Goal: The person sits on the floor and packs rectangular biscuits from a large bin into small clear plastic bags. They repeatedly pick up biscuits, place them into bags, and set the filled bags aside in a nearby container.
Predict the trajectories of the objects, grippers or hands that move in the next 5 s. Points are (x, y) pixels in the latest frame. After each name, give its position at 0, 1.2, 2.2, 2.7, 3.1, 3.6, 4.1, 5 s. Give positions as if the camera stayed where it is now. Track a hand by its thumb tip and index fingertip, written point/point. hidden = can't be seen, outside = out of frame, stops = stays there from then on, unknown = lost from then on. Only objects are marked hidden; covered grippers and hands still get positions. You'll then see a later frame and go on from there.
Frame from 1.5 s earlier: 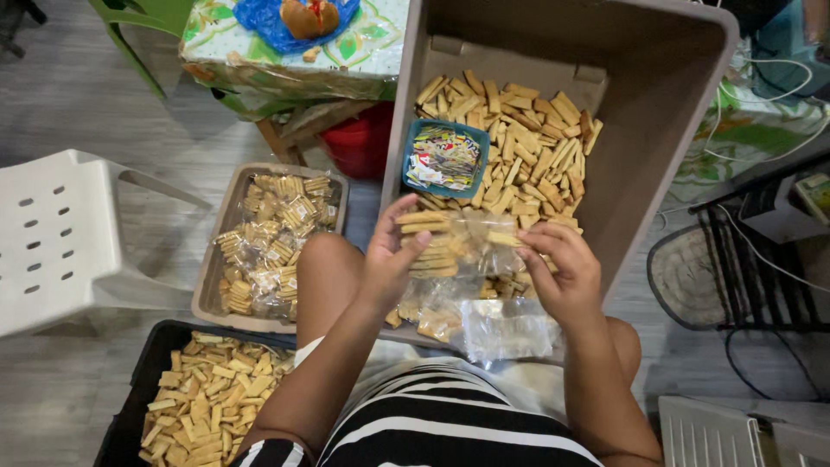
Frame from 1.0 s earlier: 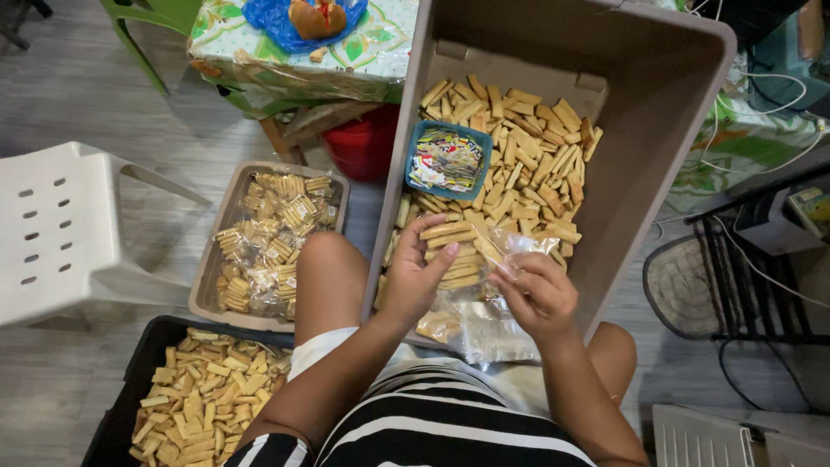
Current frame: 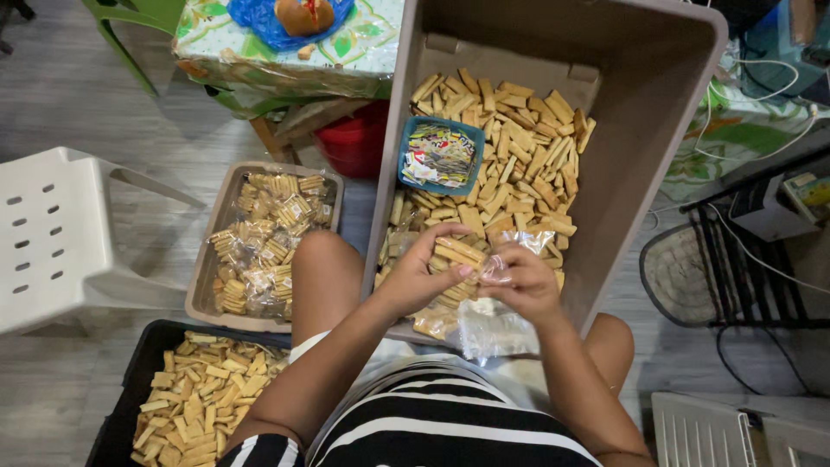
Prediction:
clear plastic bag of stacked biscuits: (464, 259) (377, 236) (384, 245) (358, 238) (374, 240) (432, 248) (459, 260) (344, 211)
small paper label: hidden hidden hidden (440, 157) (470, 185) (474, 236) hidden hidden
left hand: (467, 269)/(464, 231) (367, 242)/(360, 226) (379, 249)/(371, 230) (353, 237)/(345, 218) (358, 232)/(338, 202) (420, 247)/(401, 204) (445, 270)/(444, 235) (329, 209)/(316, 193)
right hand: (485, 292)/(489, 277) (454, 181)/(448, 160) (447, 154)/(438, 142) (455, 173)/(443, 159) (474, 192)/(470, 181) (490, 252)/(493, 247) (490, 274)/(486, 267) (528, 238)/(528, 222)

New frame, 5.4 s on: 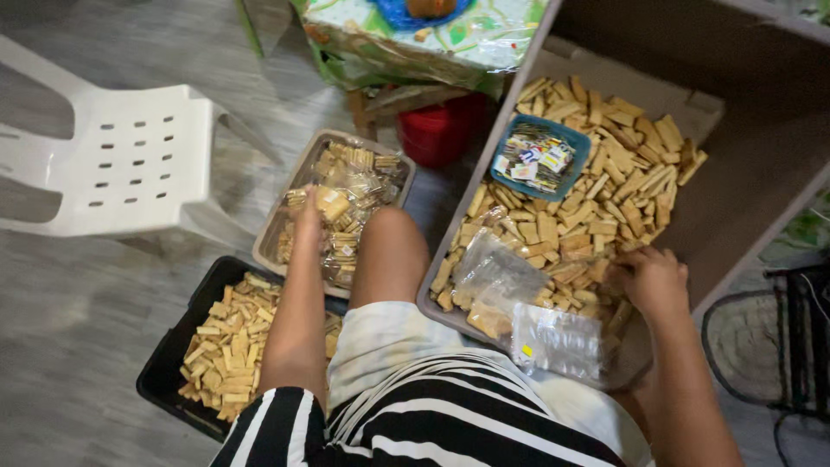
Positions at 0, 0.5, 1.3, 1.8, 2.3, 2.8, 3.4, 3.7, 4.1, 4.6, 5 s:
clear plastic bag of stacked biscuits: (331, 205) (370, 187) hidden hidden hidden hidden hidden hidden hidden hidden hidden
clear plastic bag: (607, 285) (572, 286) (519, 308) (511, 293) (502, 295) (502, 292) (510, 291) (511, 289) (513, 290) (520, 288) (536, 281)
left hand: (322, 183)/(308, 180) (544, 292)/(545, 259) (492, 348)/(510, 333) (338, 409)/(346, 394) (361, 409)/(381, 383) (346, 418)/(368, 396) (363, 406)/(379, 385) (370, 399)/(384, 379) (381, 394)/(396, 375) (335, 412)/(357, 398) (459, 330)/(468, 318)
right hand: (613, 274)/(618, 259) (618, 300)/(615, 298) (548, 327)/(538, 291) (539, 316)/(532, 313) (531, 320)/(523, 315) (530, 322)/(524, 315) (534, 318)/(532, 306) (535, 321)/(533, 308) (538, 324)/(535, 312) (559, 318)/(552, 297) (562, 287)/(572, 283)

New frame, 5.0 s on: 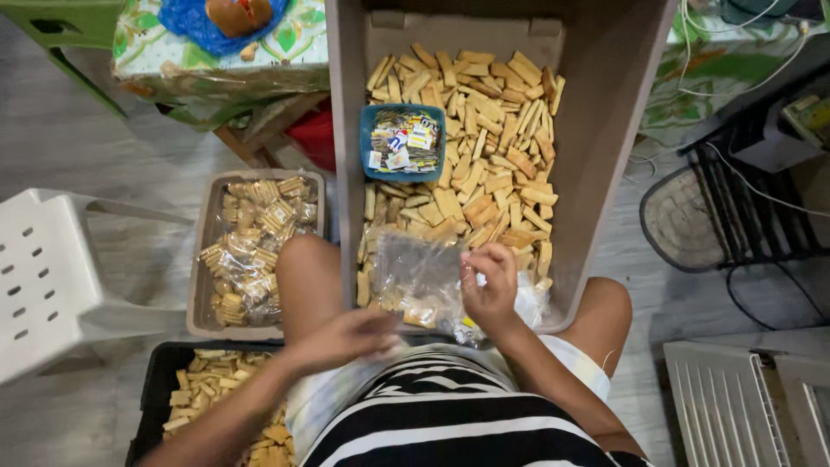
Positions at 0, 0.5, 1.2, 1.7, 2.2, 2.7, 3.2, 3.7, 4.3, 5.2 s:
clear plastic bag: (434, 266) (406, 256) (401, 252) (393, 250) (380, 234) (389, 234) (431, 240) (438, 245) (369, 203) (384, 216)
rectangular biscuit: hidden hidden hidden hidden (450, 232) (462, 231) (414, 252) (419, 247) (348, 221) (357, 229)
left hand: (382, 338)/(395, 320) (394, 261)/(386, 251) (361, 250)/(362, 250) (369, 241)/(383, 235) (355, 229)/(371, 210) (374, 228)/(391, 214) (456, 268)/(460, 262) (410, 244)/(417, 227) (339, 220)/(343, 207) (344, 225)/(346, 222)
right hand: (461, 262)/(466, 256) (500, 203)/(492, 186) (450, 228)/(471, 228) (434, 250)/(440, 230) (460, 246)/(457, 230) (478, 246)/(477, 239) (439, 258)/(440, 234) (438, 267)/(434, 256) (448, 223)/(452, 212) (468, 217)/(468, 210)

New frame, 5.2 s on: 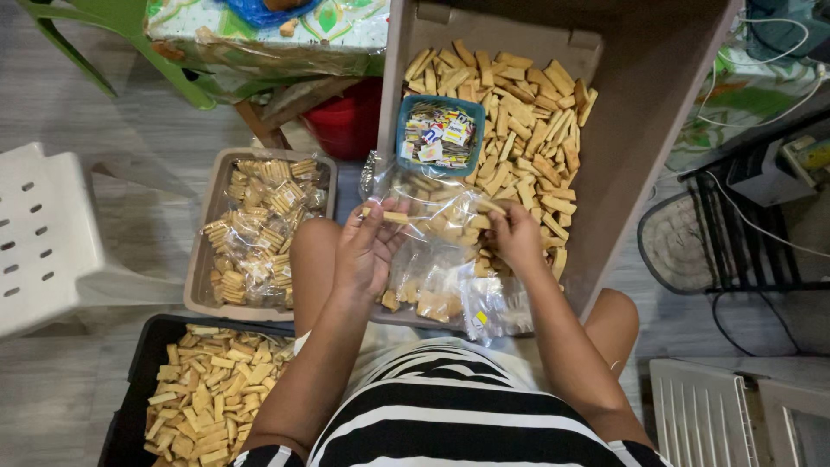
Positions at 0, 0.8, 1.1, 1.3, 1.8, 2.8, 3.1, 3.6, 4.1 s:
clear plastic bag: (415, 205) (414, 207) (416, 208) (419, 207) (442, 217) (456, 225) (453, 225) (458, 226) (469, 233)
rectangular biscuit: (386, 215) (385, 217) (386, 219) (389, 220) (402, 218) (441, 234) (426, 227) (432, 230) (439, 233)
pair of rectangular biscuits: hidden (486, 219) (486, 223) (489, 225) (521, 217) (471, 248) (489, 242) (491, 236) (466, 240)
left hand: (374, 210)/(375, 207) (372, 213)/(375, 210) (373, 213)/(375, 211) (373, 211)/(380, 207) (380, 208)/(393, 203) (420, 218)/(439, 219) (408, 215)/(420, 212) (415, 216)/(426, 215) (441, 228)/(450, 220)
right hand: (492, 215)/(491, 208) (492, 227)/(498, 222) (487, 239)/(498, 226) (495, 236)/(499, 223) (541, 232)/(535, 218) (480, 255)/(484, 227) (488, 262)/(489, 230) (497, 251)/(503, 227) (477, 256)/(483, 244)

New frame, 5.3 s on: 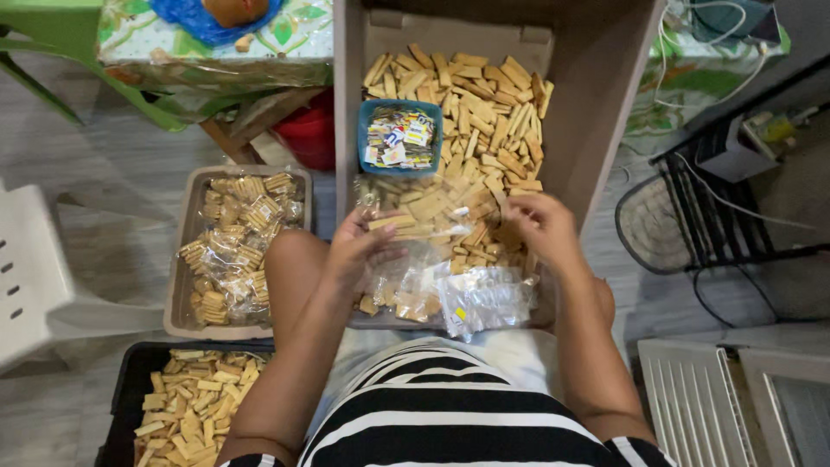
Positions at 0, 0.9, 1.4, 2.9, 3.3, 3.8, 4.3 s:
clear plastic bag: (415, 218) (415, 215) (441, 247) (406, 221) (440, 242) (422, 245) (386, 232)
rectangular biscuit: (501, 202) (509, 213) (445, 244) (388, 218) hidden hidden hidden
rectangular biscuit: hidden hidden hidden (493, 217) (440, 234) (409, 239) (362, 228)
left hand: (390, 228)/(388, 213) (385, 219)/(388, 213) (425, 242)/(430, 234) (370, 213)/(374, 212) (411, 232)/(418, 221) (411, 243)/(414, 233) (352, 230)/(358, 221)
right hand: (516, 214)/(510, 199) (524, 229)/(525, 214) (459, 261)/(466, 244) (508, 233)/(508, 218) (461, 249)/(463, 230) (441, 256)/(432, 247) (502, 198)/(490, 179)

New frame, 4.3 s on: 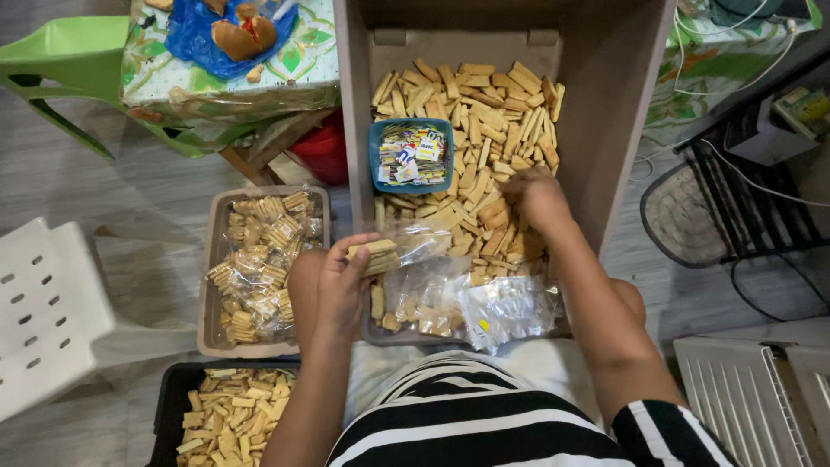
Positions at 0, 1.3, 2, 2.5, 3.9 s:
clear plastic bag: (396, 249) (422, 246) (460, 271) (466, 277) (418, 241)
rectangular biscuit: hidden (487, 232) (474, 261) (457, 273) (377, 233)
left hand: (362, 250)/(367, 239) (384, 246)/(391, 235) (423, 248)/(431, 243) (462, 288)/(467, 263) (380, 237)/(385, 223)
right hand: (513, 203)/(500, 185) (506, 236)/(513, 227) (491, 270)/(506, 272) (479, 294)/(488, 290) (525, 239)/(528, 222)

